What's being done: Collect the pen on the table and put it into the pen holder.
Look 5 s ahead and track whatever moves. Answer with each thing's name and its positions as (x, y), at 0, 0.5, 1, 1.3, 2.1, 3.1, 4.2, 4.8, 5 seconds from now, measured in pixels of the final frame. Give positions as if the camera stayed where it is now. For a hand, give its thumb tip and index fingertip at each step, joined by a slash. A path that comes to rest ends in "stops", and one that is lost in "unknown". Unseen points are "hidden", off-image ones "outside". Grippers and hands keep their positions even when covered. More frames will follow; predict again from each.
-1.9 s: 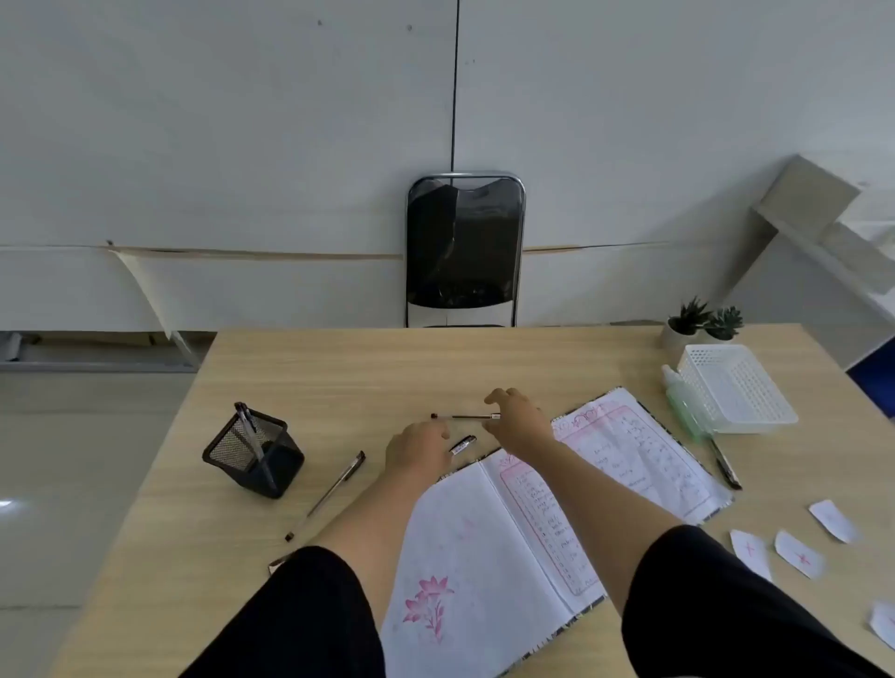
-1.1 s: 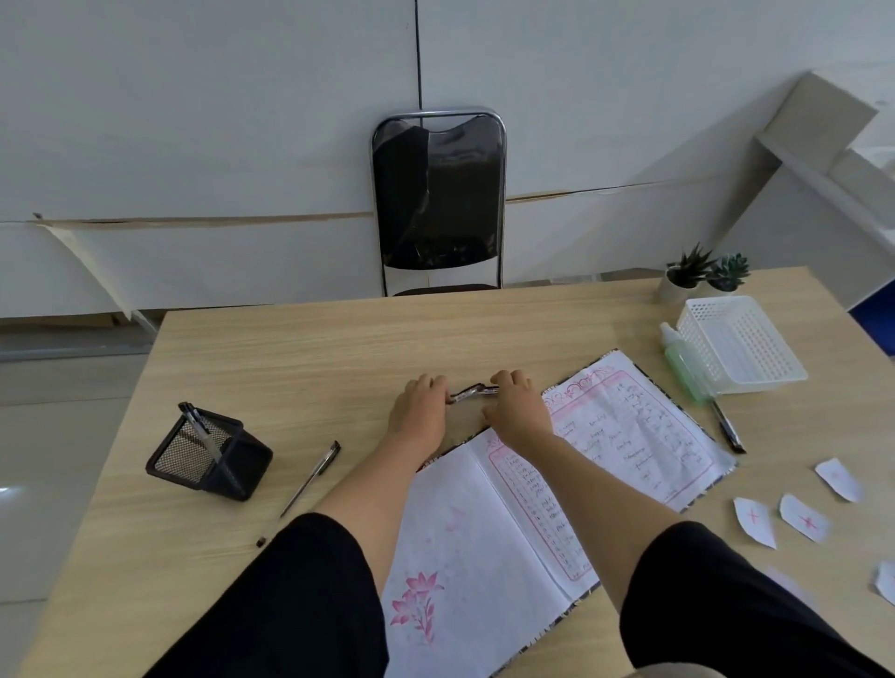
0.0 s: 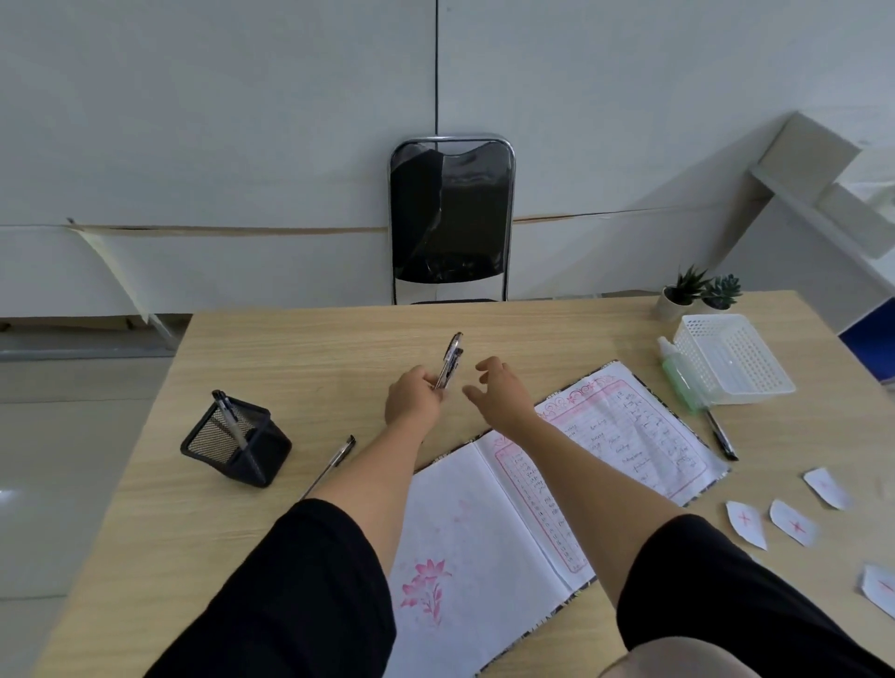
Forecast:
clear pen with black cap: (447, 362) (341, 309) (186, 348) (182, 383) hidden hidden hidden hidden hidden
clear pen with black cap: (446, 375) (348, 339) (204, 379) (207, 418) hidden hidden hidden hidden hidden
clear pen with black cap: (323, 474) (323, 474) (323, 474) (323, 474) (323, 474) (319, 476) (244, 390) (242, 404) (254, 396)
clear pen with black cap: hidden hidden (265, 638) (265, 638) (265, 638) (337, 495) (253, 391) (249, 411) (260, 401)
left hand: (444, 390)/(439, 384) (354, 334)/(345, 330) (215, 374)/(201, 373) (217, 402)/(203, 403) (267, 442)/(261, 439) (294, 482)/(293, 481) (251, 447)/(223, 460) (252, 464)/(186, 454) (256, 466)/(184, 464)
right hand: (466, 385)/(479, 365) (371, 363)/(384, 352) (308, 406)/(323, 395) (312, 424)/(326, 414) (279, 579)/(304, 600) (340, 463)/(344, 473) (258, 349)/(253, 359) (261, 367)/(259, 377) (277, 366)/(274, 376)

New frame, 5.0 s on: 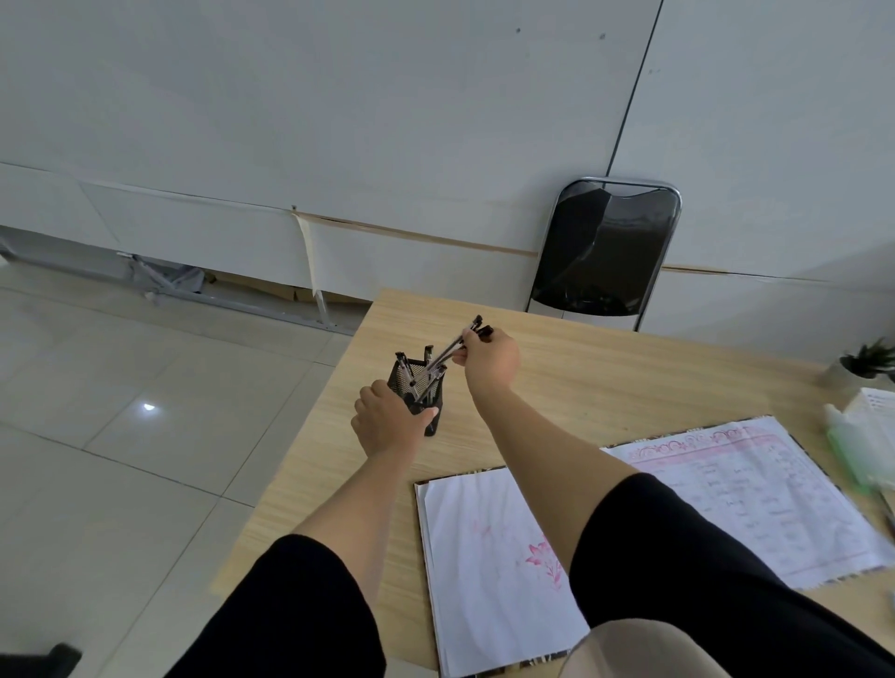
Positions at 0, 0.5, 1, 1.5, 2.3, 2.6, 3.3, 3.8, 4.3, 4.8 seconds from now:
clear pen with black cap: (894, 520) (894, 520) (894, 520) (894, 520) (894, 520) (892, 515) outside (679, 343) (477, 323) (421, 369)
left hand: (433, 407)/(382, 391) (452, 371)/(401, 335) (635, 364)/(609, 333) (794, 445)/(764, 417) (840, 529)/(823, 507) (837, 521)/(824, 505) (831, 456)/(817, 441) (630, 360)/(627, 350) (436, 331)/(446, 326) (378, 359)/(376, 349)
right hand: (471, 331)/(465, 339) (435, 338)/(441, 345) (683, 344)/(677, 355) (880, 453)/(868, 468) outside outside outside (728, 309)/(730, 316) (499, 293)/(500, 294) (433, 350)/(430, 348)

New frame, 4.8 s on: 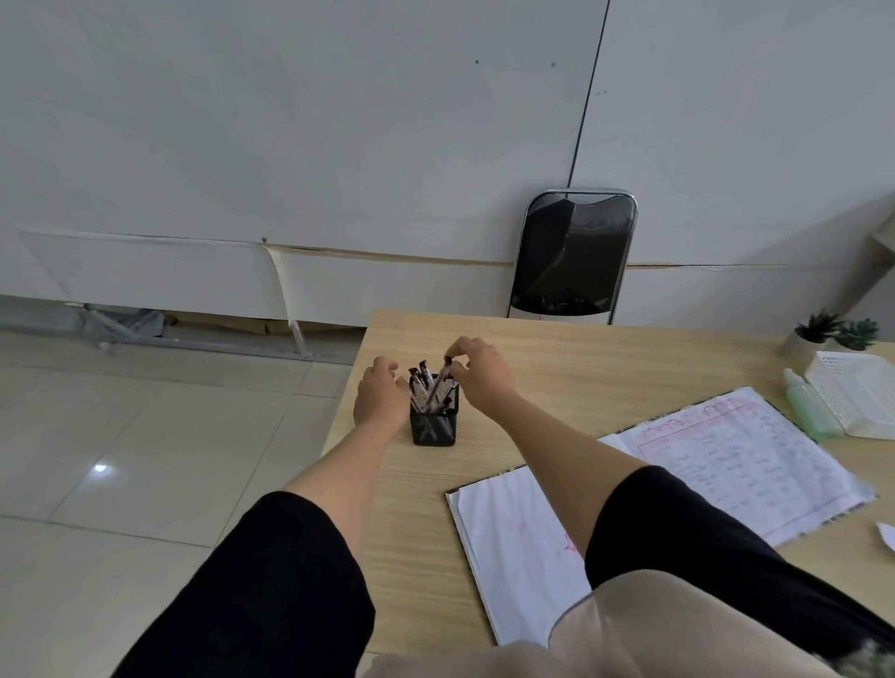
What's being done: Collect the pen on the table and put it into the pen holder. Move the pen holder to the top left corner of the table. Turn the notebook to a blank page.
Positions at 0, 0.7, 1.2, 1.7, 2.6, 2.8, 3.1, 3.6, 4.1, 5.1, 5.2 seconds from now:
black mesh pen holder: (434, 411) (435, 407) (426, 351) (416, 314) stops
open notebook: (650, 496) (650, 496) (650, 496) (650, 496) (650, 496) (650, 496) (650, 496) (650, 496) (650, 496) (635, 462) (632, 457)
left hand: (398, 375)/(393, 366) (436, 435)/(414, 398) (423, 366)/(408, 345) (405, 320)/(397, 304) (400, 326)/(394, 328) (414, 322)/(409, 324) (443, 321)/(440, 319) (537, 381)/(529, 374) (670, 495)/(652, 470) (631, 529)/(608, 476) (621, 522)/(603, 468)
right hand: (452, 360)/(448, 358) (437, 430)/(454, 391) (420, 367)/(440, 333) (412, 323)/(429, 298) (425, 324)/(450, 301) (438, 322)/(463, 300) (479, 324)/(486, 324) (588, 384)/(589, 378) (700, 490)/(697, 477) (709, 508)/(702, 468) (707, 500)/(706, 461)

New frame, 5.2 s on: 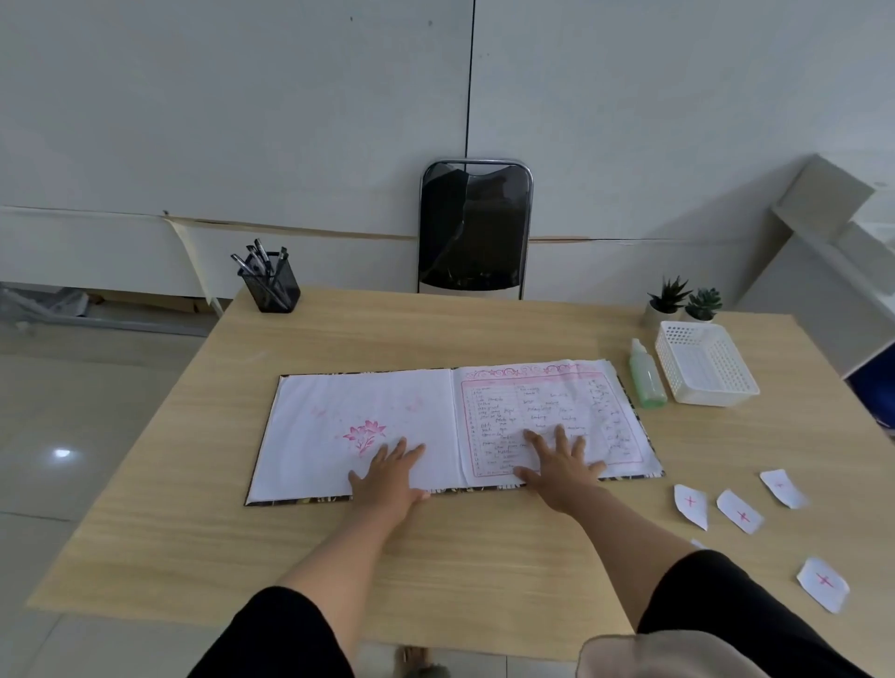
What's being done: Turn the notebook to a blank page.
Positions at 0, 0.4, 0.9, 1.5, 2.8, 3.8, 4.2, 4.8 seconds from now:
open notebook: (460, 426) (453, 383) (453, 353) (454, 348) (454, 348) (448, 343) (454, 348) (450, 342)
left hand: (426, 488)/(421, 438) (417, 428)/(418, 386) (417, 387)/(397, 345) (418, 380)/(395, 338) (451, 374)/(428, 330) (398, 331)/(394, 336) (371, 370)/(386, 388) (441, 331)/(437, 338)
right hand: (515, 466)/(528, 429) (500, 419)/(516, 387) (494, 385)/(531, 356) (492, 378)/(537, 351) (523, 362)/(563, 344) (484, 321)/(499, 314) (429, 380)/(433, 355) (481, 357)/(492, 342)

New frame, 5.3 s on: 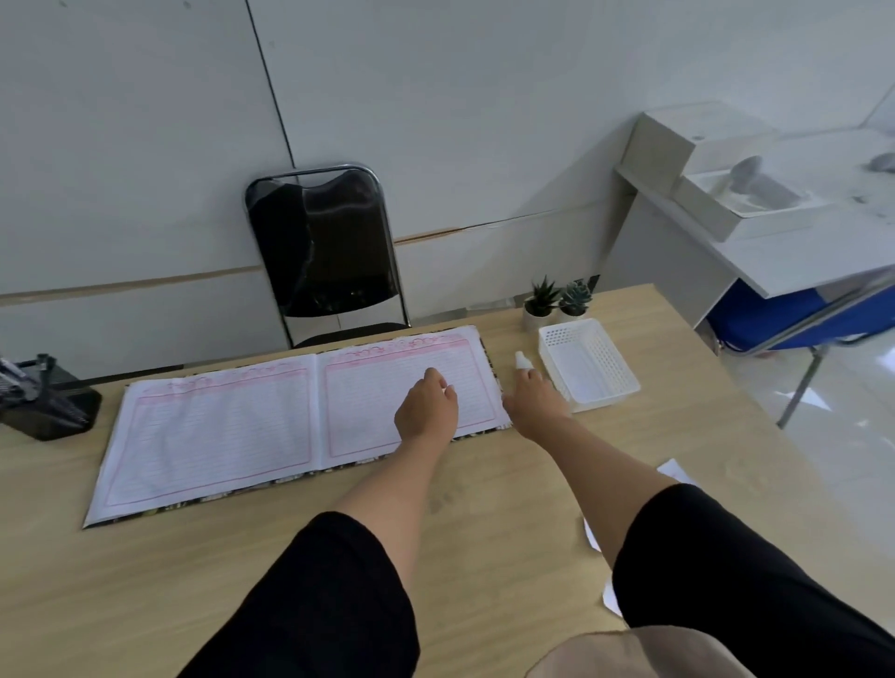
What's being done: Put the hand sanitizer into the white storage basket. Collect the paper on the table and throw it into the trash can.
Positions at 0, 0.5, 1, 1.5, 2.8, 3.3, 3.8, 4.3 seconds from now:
green hand sanitizer bottle: (526, 369) (522, 378) (532, 340) (593, 297) (589, 339) stops
paper slip with red cross: (613, 598) (613, 598) (613, 598) (613, 598) (613, 598) (613, 598) (621, 595) (655, 530)
left hand: (443, 382)/(439, 387) (484, 386)/(482, 391) (514, 357)/(510, 364) (553, 356)/(541, 354) (582, 402)/(569, 400) (575, 525)/(569, 520) (577, 563)/(574, 561) (598, 533)/(576, 511)
right hand: (508, 391)/(522, 372) (532, 405)/(540, 381) (516, 364)/(545, 341) (580, 310)/(599, 304) (622, 382)/(642, 366) (616, 515)/(620, 502) (630, 605)/(645, 564) (667, 538)/(663, 532)

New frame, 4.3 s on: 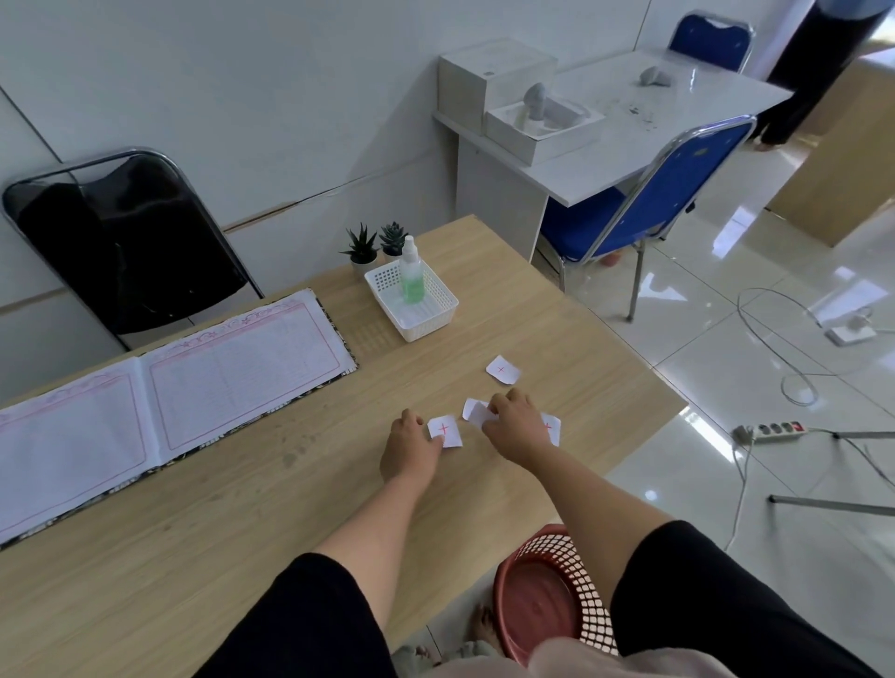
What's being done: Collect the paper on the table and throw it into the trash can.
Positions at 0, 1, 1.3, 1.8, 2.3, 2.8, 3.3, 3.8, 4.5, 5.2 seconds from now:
paper slip with red cross: (445, 432) (460, 408) (477, 393) (469, 390) (468, 396) (511, 406) (546, 437) (536, 434) (483, 435) (477, 447)
paper slip with red cross: (473, 410) (462, 389) (477, 388) (468, 390) (467, 397) (510, 406) (545, 437) (535, 434) (482, 435) (475, 444)
paper slip with red cross: (503, 370) (503, 370) (503, 370) (499, 371) (485, 380) (514, 406) (546, 436) (537, 434) (483, 435) (477, 447)
paper slip with red cross: (551, 429) (551, 429) (551, 429) (551, 429) (551, 429) (551, 429) (556, 448) (546, 447) (489, 441) (485, 457)
paper slip with red cross: (482, 415) (465, 392) (477, 390) (467, 390) (466, 397) (509, 406) (544, 437) (534, 434) (481, 435) (474, 444)
left hand: (438, 434)/(420, 423) (448, 402)/(450, 411) (458, 371)/(469, 391) (458, 389)/(463, 390) (456, 397)/(457, 394) (513, 400)/(510, 411) (541, 425)/(543, 420) (534, 431)/(522, 411) (475, 437)/(470, 445) (473, 456)/(465, 469)
right hand: (492, 418)/(492, 416) (467, 392)/(471, 396) (481, 387)/(486, 380) (510, 373)/(527, 361) (495, 376)/(496, 384) (531, 399)/(531, 398) (546, 400)/(554, 415) (551, 429)/(542, 427) (499, 437)/(497, 436) (492, 455)/(476, 424)

